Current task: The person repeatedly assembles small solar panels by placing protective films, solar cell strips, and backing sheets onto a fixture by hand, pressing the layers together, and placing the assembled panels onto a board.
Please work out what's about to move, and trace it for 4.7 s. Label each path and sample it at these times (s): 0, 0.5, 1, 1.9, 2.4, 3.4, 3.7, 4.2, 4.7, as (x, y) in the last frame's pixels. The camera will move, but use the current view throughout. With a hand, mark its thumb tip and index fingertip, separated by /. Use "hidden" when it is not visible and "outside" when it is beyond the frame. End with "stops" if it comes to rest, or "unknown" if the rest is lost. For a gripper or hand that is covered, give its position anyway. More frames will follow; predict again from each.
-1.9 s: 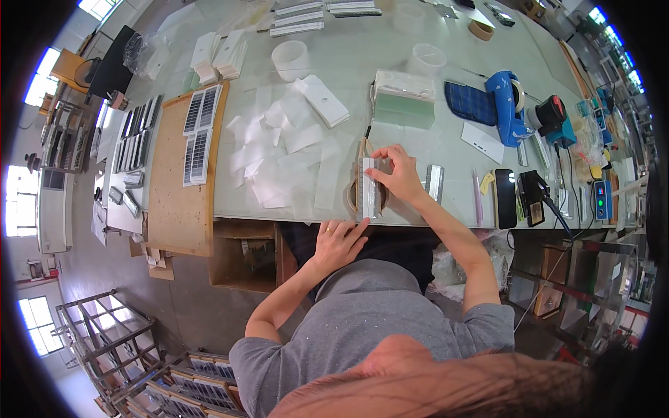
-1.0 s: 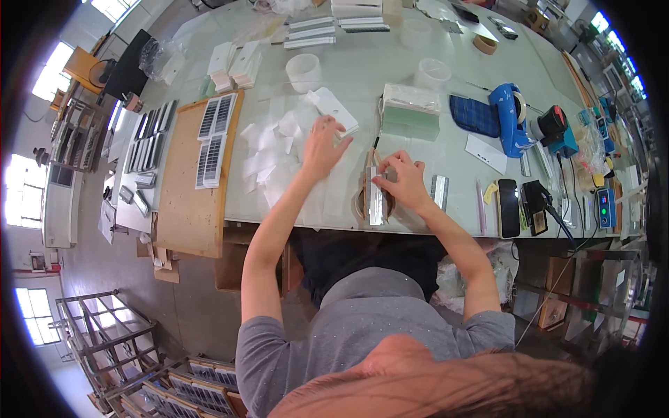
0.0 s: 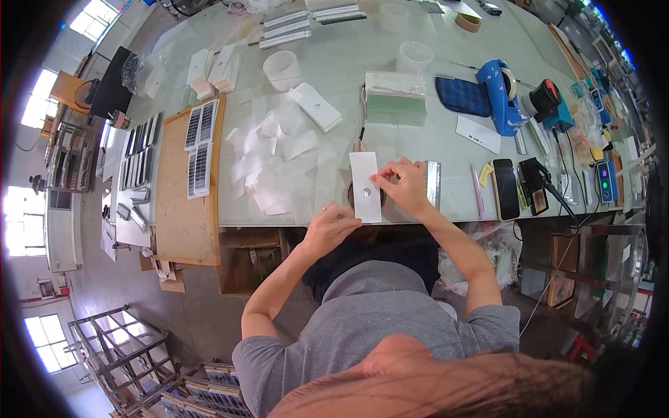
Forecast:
solar cell strip panel: hidden hidden hidden (365, 197) (363, 200) (221, 187) (182, 183) (188, 176) (188, 176)
left hand: (357, 226)/(357, 223) (356, 225)/(355, 224) (360, 224)/(361, 214) (332, 189)/(339, 194) (336, 202)/(331, 197) (215, 189)/(215, 182) (178, 182)/(177, 178) (280, 182)/(274, 171) (283, 179)/(279, 174)
right hand: (374, 178)/(380, 181) (373, 180)/(383, 183) (372, 185)/(383, 177) (380, 184)/(392, 182) (387, 115)/(394, 105) (374, 181)/(379, 153) (377, 189)/(383, 162) (375, 189)/(381, 167) (368, 189)/(370, 173)

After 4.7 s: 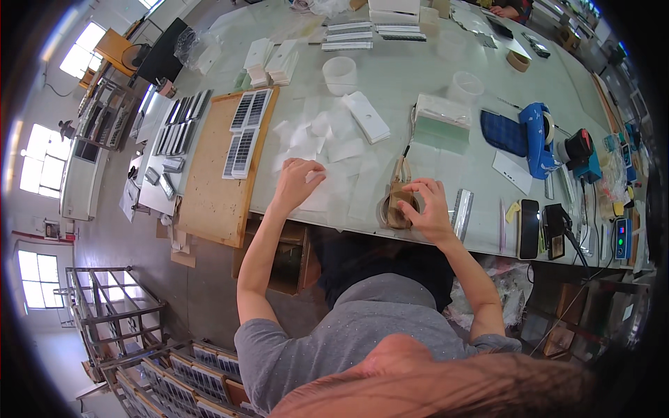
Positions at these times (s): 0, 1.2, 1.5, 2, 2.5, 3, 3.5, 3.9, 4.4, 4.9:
translucent protective film: hidden (357, 142) (384, 196) (396, 207) (397, 205) (396, 206) (395, 208) (395, 209) (388, 251) (392, 225)
left hand: (323, 178)/(321, 172) (321, 145)/(312, 133) (388, 198)/(385, 173) (386, 211)/(391, 193) (387, 213)/(393, 189) (384, 212)/(388, 189) (382, 212)/(389, 194) (383, 214)/(390, 195) (355, 191)/(362, 196) (396, 238)/(380, 199)
right hand: (403, 204)/(408, 190) (377, 135)/(376, 135) (395, 174)/(392, 173) (389, 207)/(405, 202) (391, 210)/(404, 207) (393, 213)/(401, 208) (397, 212)/(404, 210) (397, 212)/(404, 211) (402, 261)/(406, 258) (406, 213)/(405, 211)

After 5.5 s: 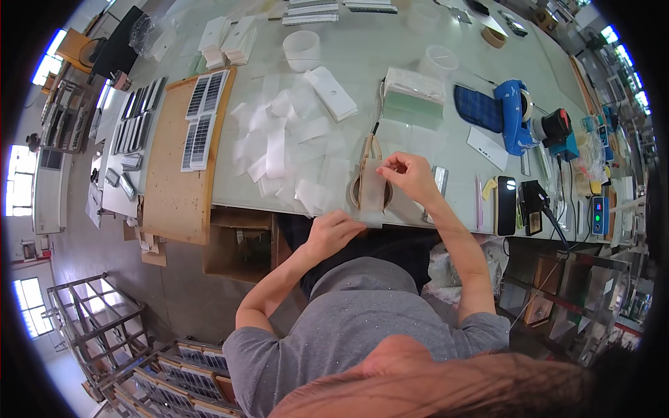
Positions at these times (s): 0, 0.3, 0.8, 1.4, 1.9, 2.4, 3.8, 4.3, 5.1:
solar cell strip panel: hidden hidden hidden (437, 192) (435, 194) (436, 194) (373, 187) stops
right hand: (380, 171)/(384, 170) (378, 165)/(386, 161) (377, 166)/(385, 164) (383, 165)/(393, 153) (435, 197)/(446, 168) (435, 193)/(446, 166) (378, 172)/(382, 158) stops

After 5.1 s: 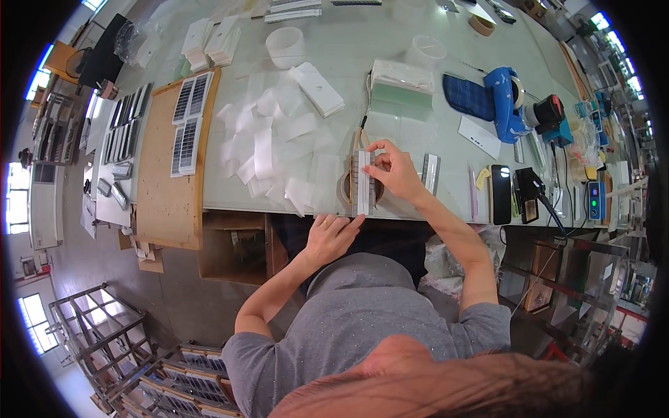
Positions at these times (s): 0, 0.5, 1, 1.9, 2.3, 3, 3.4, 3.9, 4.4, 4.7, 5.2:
solar cell strip panel: (363, 183) (363, 184) (363, 184) (364, 182) (364, 182) hidden hidden hidden (376, 185) (373, 190) (370, 193)
white backing sheet: hidden hidden (316, 89) (318, 87) (317, 87) (366, 176) (363, 185) (364, 183) hidden hidden hidden
right hand: (365, 169)/(370, 153) (366, 169)/(371, 151) (362, 170)/(370, 155) (394, 153)/(399, 144) (388, 151)/(392, 144) (372, 176)/(379, 181) (370, 186)/(381, 188) (370, 203)/(382, 191) (383, 163)/(386, 157) (378, 163)/(377, 159) (383, 163)/(376, 171)

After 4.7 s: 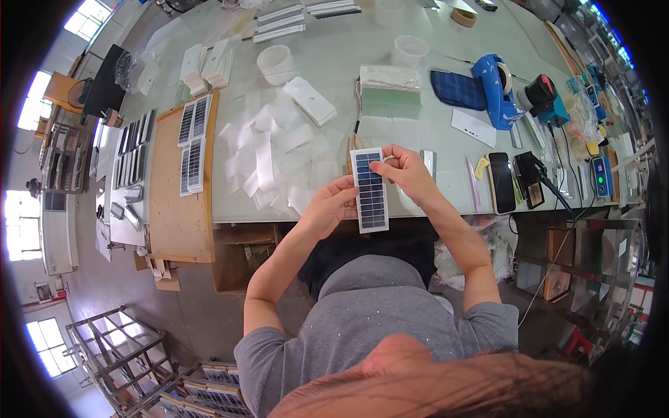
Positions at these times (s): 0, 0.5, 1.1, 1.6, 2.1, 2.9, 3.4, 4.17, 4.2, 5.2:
solar cell strip panel: (370, 190) (367, 193) (325, 185) (188, 167) stops
translucent protective film: hidden hidden hidden hidden hidden (376, 145) (356, 195) (361, 184) stops
left hand: (355, 187)/(368, 180) (355, 192)/(367, 182) (304, 185)/(309, 172) (176, 170)/(175, 163) (279, 171)/(274, 165) (292, 185)/(298, 173) (350, 207)/(350, 184) (354, 218)/(353, 213) (354, 217)/(353, 213) (367, 233)/(370, 223)
right hand: (373, 165)/(372, 161) (378, 164)/(372, 173) (382, 159)/(371, 163) (394, 165)/(385, 168) (392, 106)/(395, 94) (389, 135)/(392, 106) (368, 180)/(369, 162) (365, 166)/(373, 162) (365, 166)/(372, 162) (427, 186)/(436, 156)

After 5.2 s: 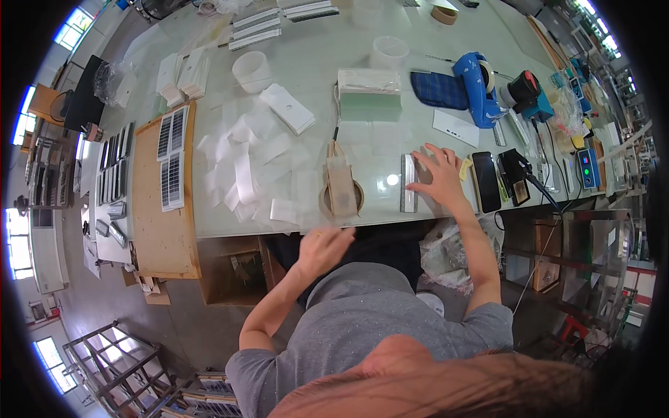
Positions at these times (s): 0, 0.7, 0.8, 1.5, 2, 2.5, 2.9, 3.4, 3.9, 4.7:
solar cell strip panel: (409, 183) (407, 185) (407, 183) (342, 185) stops
left hand: (350, 240)/(353, 230) (393, 251)/(395, 235) (393, 251)/(395, 236) (349, 245)/(343, 238) (350, 248)/(345, 238) (349, 249)/(345, 239) (349, 248)/(345, 238) (348, 248)/(344, 239) (348, 249)/(345, 238) (317, 147)/(310, 139)
right hand: (409, 188)/(417, 158) (414, 175)/(416, 158) (414, 170)/(414, 155) (344, 168)/(344, 154) (346, 172)/(345, 157) (344, 173)/(344, 159) (345, 173)/(345, 158) (344, 174)/(345, 158) (344, 174)/(344, 158) (345, 170)/(349, 147)

